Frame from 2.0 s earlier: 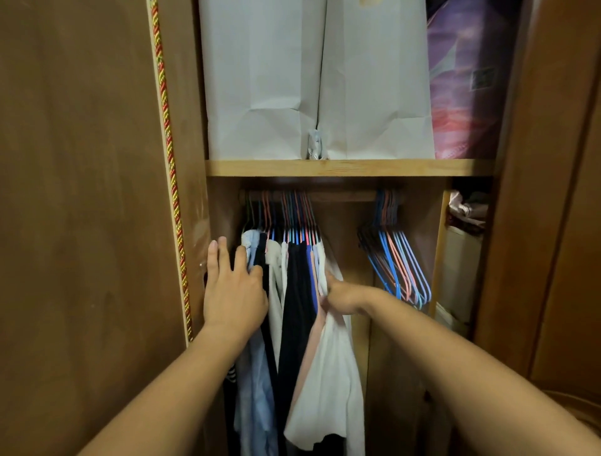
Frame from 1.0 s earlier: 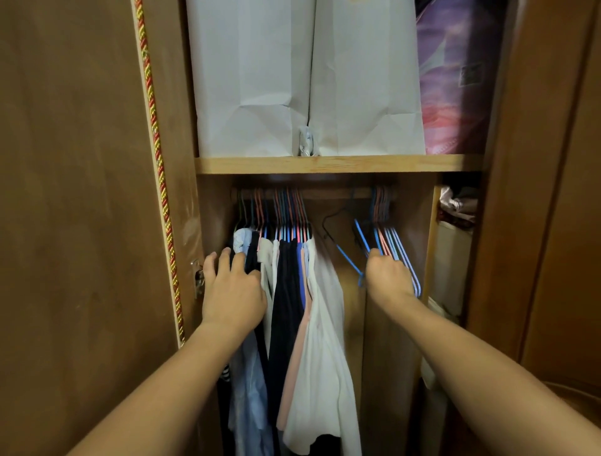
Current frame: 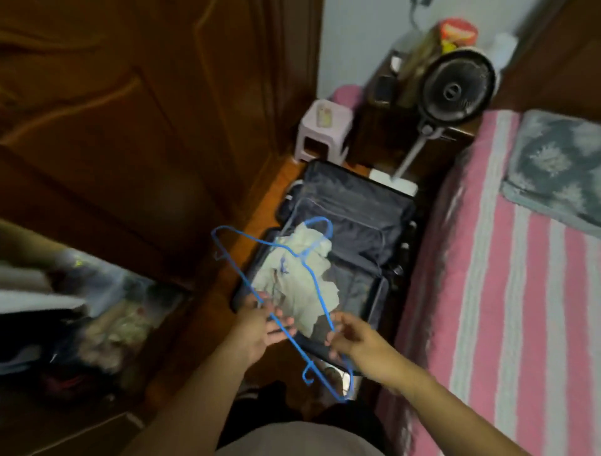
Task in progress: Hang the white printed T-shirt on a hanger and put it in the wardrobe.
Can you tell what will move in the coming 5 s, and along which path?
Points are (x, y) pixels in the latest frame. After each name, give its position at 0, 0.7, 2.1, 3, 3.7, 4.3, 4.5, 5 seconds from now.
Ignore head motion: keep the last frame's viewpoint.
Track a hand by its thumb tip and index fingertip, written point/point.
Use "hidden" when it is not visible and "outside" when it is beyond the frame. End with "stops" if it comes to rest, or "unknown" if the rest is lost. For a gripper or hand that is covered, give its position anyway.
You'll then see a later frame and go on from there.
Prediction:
blue hanger: (289, 287) (336, 307) (507, 93) outside (561, 251) outside (600, 386) outside
white T-shirt with printed faces: (296, 277) (294, 269) (362, 260) (357, 262) (430, 310) (339, 339) (409, 414) (466, 431)
left hand: (271, 308)/(270, 299) (284, 296)/(279, 302) (415, 7)/(486, 44) (205, 168)/(226, 182) (454, 142)/(456, 121) (255, 171)/(221, 145) (487, 316)/(433, 270) outside
right hand: (330, 336)/(327, 329) (343, 308)/(339, 306) (418, 154)/(454, 54) outside (496, 296)/(485, 226) (600, 179)/outside (497, 172)/(506, 201) outside/(581, 214)

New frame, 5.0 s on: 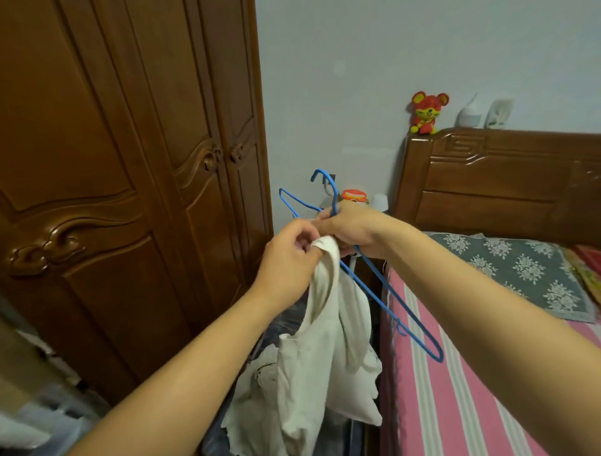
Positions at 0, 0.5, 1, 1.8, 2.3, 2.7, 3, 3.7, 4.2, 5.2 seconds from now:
blue hanger: (362, 263) (392, 309) (369, 297) (439, 312) (371, 298) (382, 265) (375, 256) (280, 252) (306, 228) (201, 201)
white T-shirt with printed faces: (324, 348) (312, 359) (324, 334) (317, 354) (314, 328) (326, 333) (321, 350) (289, 338) (292, 329) (219, 320)
left hand: (320, 244)/(316, 244) (312, 253)/(306, 257) (294, 258)/(298, 250) (298, 278)/(304, 271) (341, 291)/(347, 284) (346, 246)/(329, 253) (359, 234)/(342, 249) (267, 262)/(253, 266) (291, 228)/(290, 233) (147, 209)/(141, 214)
right hand: (303, 222)/(308, 237) (351, 279)/(350, 276) (336, 269)/(338, 281) (425, 287)/(424, 279) (356, 290)/(359, 293) (372, 236)/(379, 238) (413, 223)/(406, 237) (403, 272)/(391, 264) (325, 237)/(334, 243) (344, 247)/(339, 243)

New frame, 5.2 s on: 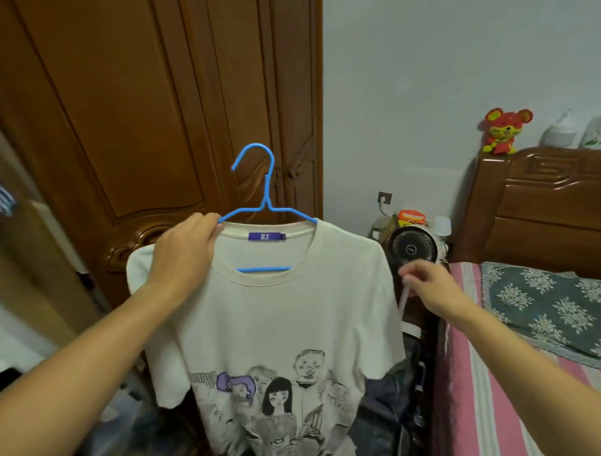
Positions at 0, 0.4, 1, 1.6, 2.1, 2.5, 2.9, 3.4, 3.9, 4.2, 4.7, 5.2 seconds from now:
blue hanger: (266, 221) (194, 227) (164, 229) (107, 233) (87, 234) (57, 230) (35, 229) outside outside outside hidden hidden
white T-shirt with printed faces: (272, 338) (205, 320) (178, 327) (196, 331) (154, 335) (139, 337) (124, 316) (0, 262) outside outside outside outside
left hand: (219, 225)/(214, 230) (142, 236)/(142, 238) (110, 240)/(110, 241) (57, 265)/(46, 278) (15, 254)/(8, 263) outside outside outside outside outside outside outside
right hand: (404, 276)/(398, 272) (318, 267)/(313, 267) (235, 237)/(245, 244) (202, 227)/(193, 222) (222, 223)/(226, 227) (172, 240)/(156, 238) (139, 241)/(103, 233) outside outside outside outside outside

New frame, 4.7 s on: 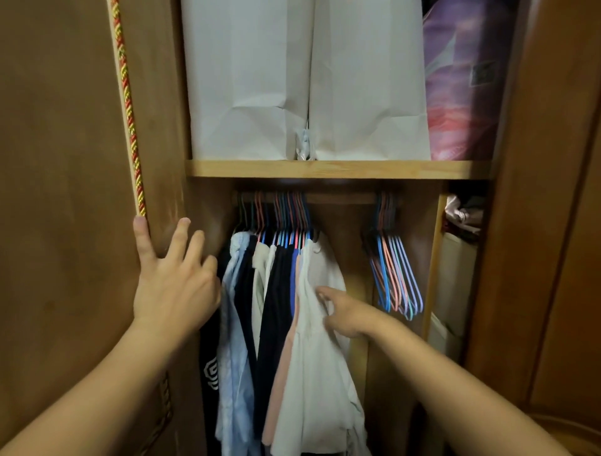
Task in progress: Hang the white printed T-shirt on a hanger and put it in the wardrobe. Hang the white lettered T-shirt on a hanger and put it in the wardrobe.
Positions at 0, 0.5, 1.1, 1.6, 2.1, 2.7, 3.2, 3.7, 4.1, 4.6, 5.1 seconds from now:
blue hanger: (381, 268) (371, 255) (367, 335) outside hidden hidden hidden hidden hidden hidden hidden
left hand: (206, 275)/(191, 273) (200, 279)/(186, 278) (280, 360)/(277, 352) outside unknown
right hand: (330, 319)/(317, 288) (393, 278)/(393, 265) (399, 420)/(399, 411) unknown

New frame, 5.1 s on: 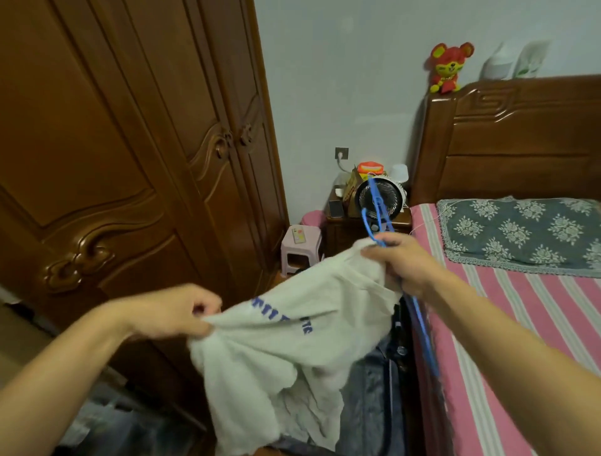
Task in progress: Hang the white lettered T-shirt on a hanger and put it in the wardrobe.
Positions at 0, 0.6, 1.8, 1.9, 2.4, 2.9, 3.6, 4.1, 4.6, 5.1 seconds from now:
blue hanger: (394, 254) (428, 203) (416, 332) (398, 328) (403, 277) (476, 273) (467, 261) (431, 244) (389, 231) (355, 230)
white T-shirt with dark lettering: (291, 334) (371, 285) (315, 358) (322, 356) (357, 351) (371, 318) (366, 316) (364, 334) (320, 337) (296, 338)
left hand: (209, 336)/(201, 325) (320, 241)/(322, 235) (299, 306)/(306, 286) (309, 305)/(323, 279) (319, 273)/(347, 237) (309, 221)/(308, 198) (331, 199)/(308, 216) (408, 222)/(383, 228) (348, 209)/(330, 228) (308, 212)/(314, 218)
right hand: (361, 256)/(359, 250) (387, 210)/(382, 203) (419, 312)/(424, 319) (393, 312)/(397, 317) (403, 259)/(409, 271) (462, 237)/(461, 251) (461, 222)/(467, 239) (420, 212)/(425, 229) (373, 298)/(370, 281) (330, 284)/(338, 269)

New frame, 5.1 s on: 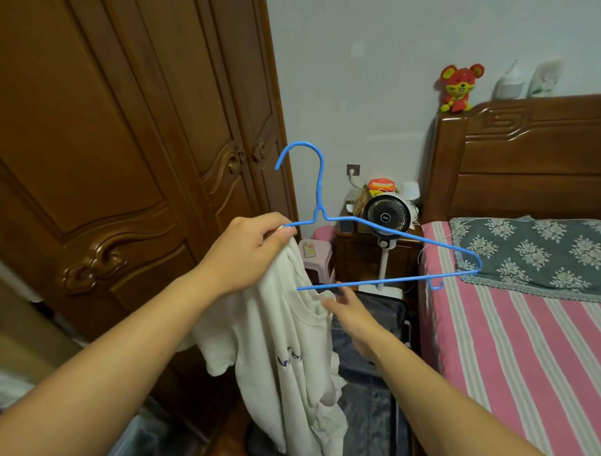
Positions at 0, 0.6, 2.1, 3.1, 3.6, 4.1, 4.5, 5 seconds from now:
blue hanger: (333, 244) (300, 255) (246, 228) (234, 217) (196, 238) (154, 238) (95, 253) (25, 266)
white T-shirt with dark lettering: (282, 348) (308, 349) (228, 316) (257, 316) (256, 330) (217, 335) (201, 334) (115, 369)
left hand: (289, 226)/(296, 232) (265, 237)/(266, 240) (177, 226)/(178, 220) (179, 232)/(174, 218) (157, 225)/(147, 266) (98, 259)/(98, 248) (24, 263)/(30, 260) outside
right hand: (320, 297)/(331, 283) (404, 292)/(395, 284) (283, 234)/(282, 205) (266, 201)/(279, 204) (225, 220)/(219, 214) (239, 182)/(233, 192) (192, 237)/(214, 238) (120, 247)/(151, 249)

